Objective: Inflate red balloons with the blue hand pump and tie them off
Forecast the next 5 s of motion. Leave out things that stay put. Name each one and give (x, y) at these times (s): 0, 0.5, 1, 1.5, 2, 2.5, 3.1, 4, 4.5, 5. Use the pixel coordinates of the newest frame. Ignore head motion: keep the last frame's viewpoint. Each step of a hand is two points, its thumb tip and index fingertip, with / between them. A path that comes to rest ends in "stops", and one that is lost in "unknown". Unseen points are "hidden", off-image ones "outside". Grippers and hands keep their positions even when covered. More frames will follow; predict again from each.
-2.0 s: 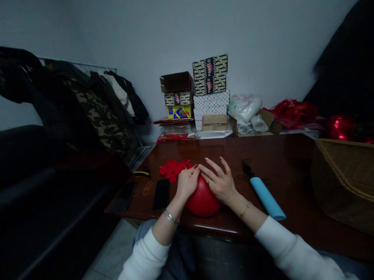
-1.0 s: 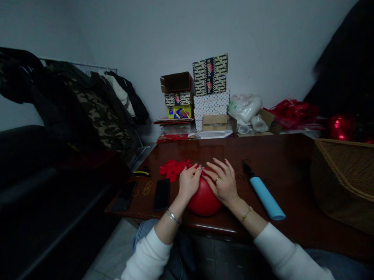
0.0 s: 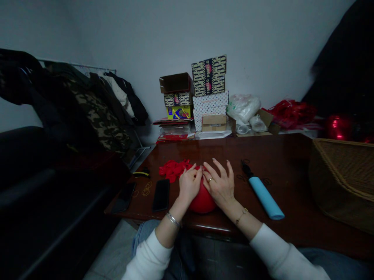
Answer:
red balloon: (202, 194) (199, 169) (211, 163) (227, 158) (261, 152) (321, 144) outside outside outside outside
left hand: (201, 170)/(205, 178) (201, 177)/(206, 170) (213, 178)/(219, 167) (225, 172)/(233, 161) (257, 168)/(266, 155) (317, 162)/(333, 147) outside outside outside outside
right hand: (204, 177)/(201, 171) (202, 187)/(213, 161) (213, 181)/(226, 157) (227, 177)/(241, 153) (258, 172)/(279, 147) (311, 167)/(364, 137) outside outside outside outside

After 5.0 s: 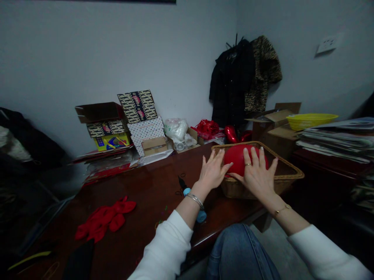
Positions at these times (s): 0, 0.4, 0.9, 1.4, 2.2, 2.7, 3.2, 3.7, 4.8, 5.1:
red balloon: (243, 159) (253, 164) stops
red balloon: hidden hidden hidden hidden hidden (130, 208) (131, 209) (142, 201) (146, 206) (146, 205)
blue hand pump: (191, 198) (191, 198) (191, 198) (191, 198) (191, 198) (191, 198) (191, 198) (183, 198) (182, 197) (175, 201)
left hand: (232, 165)/(227, 150) (220, 168)/(216, 154) (200, 175)/(194, 161) unknown
right hand: (232, 170)/(247, 149) (228, 171)/(243, 150) (215, 175)/(226, 155) (191, 186)/(197, 167) (171, 205)/(174, 187) (175, 203)/(178, 187) (184, 203)/(184, 190) (186, 201)/(184, 190) (187, 199)/(184, 188) (182, 202)/(177, 190)

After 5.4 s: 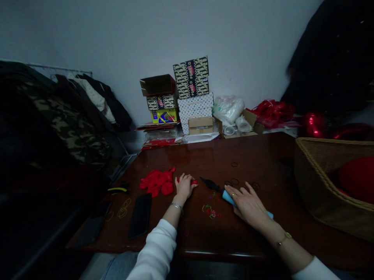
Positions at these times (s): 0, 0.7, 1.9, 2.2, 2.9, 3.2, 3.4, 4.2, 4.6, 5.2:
red balloon: (194, 182) (195, 184) (185, 179) (186, 181) (185, 181) (180, 180) (177, 179) (171, 179) (159, 172) (169, 172)
blue hand pump: (237, 201) (235, 204) (228, 204) (225, 206) (219, 211) (213, 209) (208, 211) (201, 207) (210, 215) (203, 203)
left hand: (197, 185)/(195, 181) (194, 187)/(198, 185) (188, 176)/(196, 178) (189, 176)/(195, 176) (188, 174)/(194, 179) (183, 172)/(190, 178) (179, 172)/(185, 177) (175, 173)/(179, 179) (170, 171)/(173, 175) (180, 172)/(184, 178)
right hand: (238, 203)/(225, 187) (237, 205)/(221, 191) (228, 206)/(217, 188) (225, 208)/(214, 190) (218, 212)/(210, 195) (216, 211)/(204, 193) (211, 214)/(201, 195) (205, 216)/(198, 197) (219, 228)/(210, 208) (209, 212)/(202, 194)

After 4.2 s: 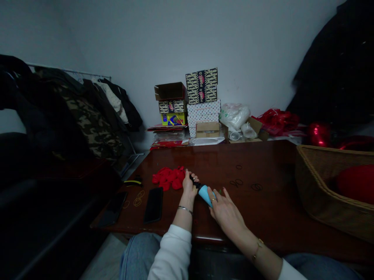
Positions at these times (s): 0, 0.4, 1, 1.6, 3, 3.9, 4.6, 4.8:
red balloon: (183, 173) (173, 167) (183, 167) (188, 174) (180, 169) (184, 167) (175, 167) (176, 167)
blue hand pump: (209, 198) (218, 205) (212, 196) (212, 195) (216, 202) (215, 197) (222, 207) (223, 207)
right hand: (213, 205)/(208, 188) (226, 215)/(219, 198) (217, 202)/(212, 186) (216, 203)/(212, 187) (223, 210)/(217, 193) (219, 203)/(215, 186) (228, 216)/(223, 197) (229, 218)/(224, 199)

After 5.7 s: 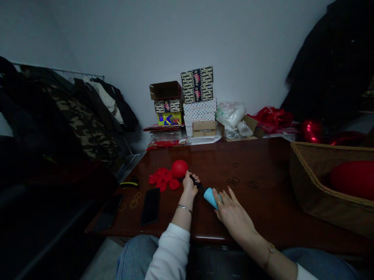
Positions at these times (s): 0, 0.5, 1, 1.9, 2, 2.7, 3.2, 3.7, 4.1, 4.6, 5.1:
red balloon: (179, 169) (175, 167) (183, 168) (176, 168) (176, 167) (182, 167) (174, 167) (182, 167) (177, 165) (171, 163) (181, 163)
blue hand pump: (213, 199) (226, 209) (214, 196) (226, 211) (224, 209) (213, 200) (223, 212) (210, 194) (210, 197) (218, 203) (209, 190)
left hand: (188, 169)/(190, 174) (184, 168)/(186, 172) (193, 169)/(196, 174) (186, 168)/(188, 172) (187, 168)/(190, 173) (190, 170)/(193, 174) (183, 168)/(186, 173) (192, 169)/(194, 174) (186, 166)/(189, 171) (180, 163)/(183, 167) (191, 164)/(193, 170)
right hand: (218, 207)/(214, 190) (233, 219)/(228, 201) (218, 202)/(215, 186) (232, 219)/(228, 201) (229, 217)/(226, 200) (218, 208)/(216, 192) (229, 221)/(224, 203) (214, 200)/(212, 185) (215, 204)/(212, 188) (223, 211)/(220, 194) (212, 196)/(211, 181)

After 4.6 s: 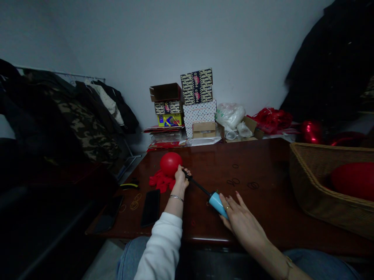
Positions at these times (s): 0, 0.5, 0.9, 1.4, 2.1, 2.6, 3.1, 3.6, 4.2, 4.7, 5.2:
red balloon: (171, 164) (181, 165) (178, 164) (171, 164) (180, 165) (174, 165) (182, 163) (181, 165) (178, 165) (183, 164) (182, 166)
blue hand pump: (218, 204) (209, 191) (210, 195) (217, 205) (208, 193) (217, 205) (214, 197) (211, 194) (222, 204) (213, 192) (214, 194)
left hand: (180, 165)/(183, 169) (191, 166)/(193, 171) (188, 166)/(190, 171) (182, 164)/(183, 168) (191, 168)/(193, 172) (185, 167)/(187, 171) (193, 167)/(195, 171) (193, 167)/(195, 172) (189, 166)/(193, 171) (196, 165)/(198, 170) (194, 166)/(196, 170)
right hand: (223, 212)/(220, 195) (212, 197)/(211, 182) (213, 202)/(212, 186) (222, 213)/(219, 196) (211, 199)/(210, 184) (223, 214)/(219, 197) (218, 204)/(217, 188) (215, 201)/(213, 185) (228, 214)/(224, 197) (217, 200)/(216, 184) (217, 202)/(216, 185)

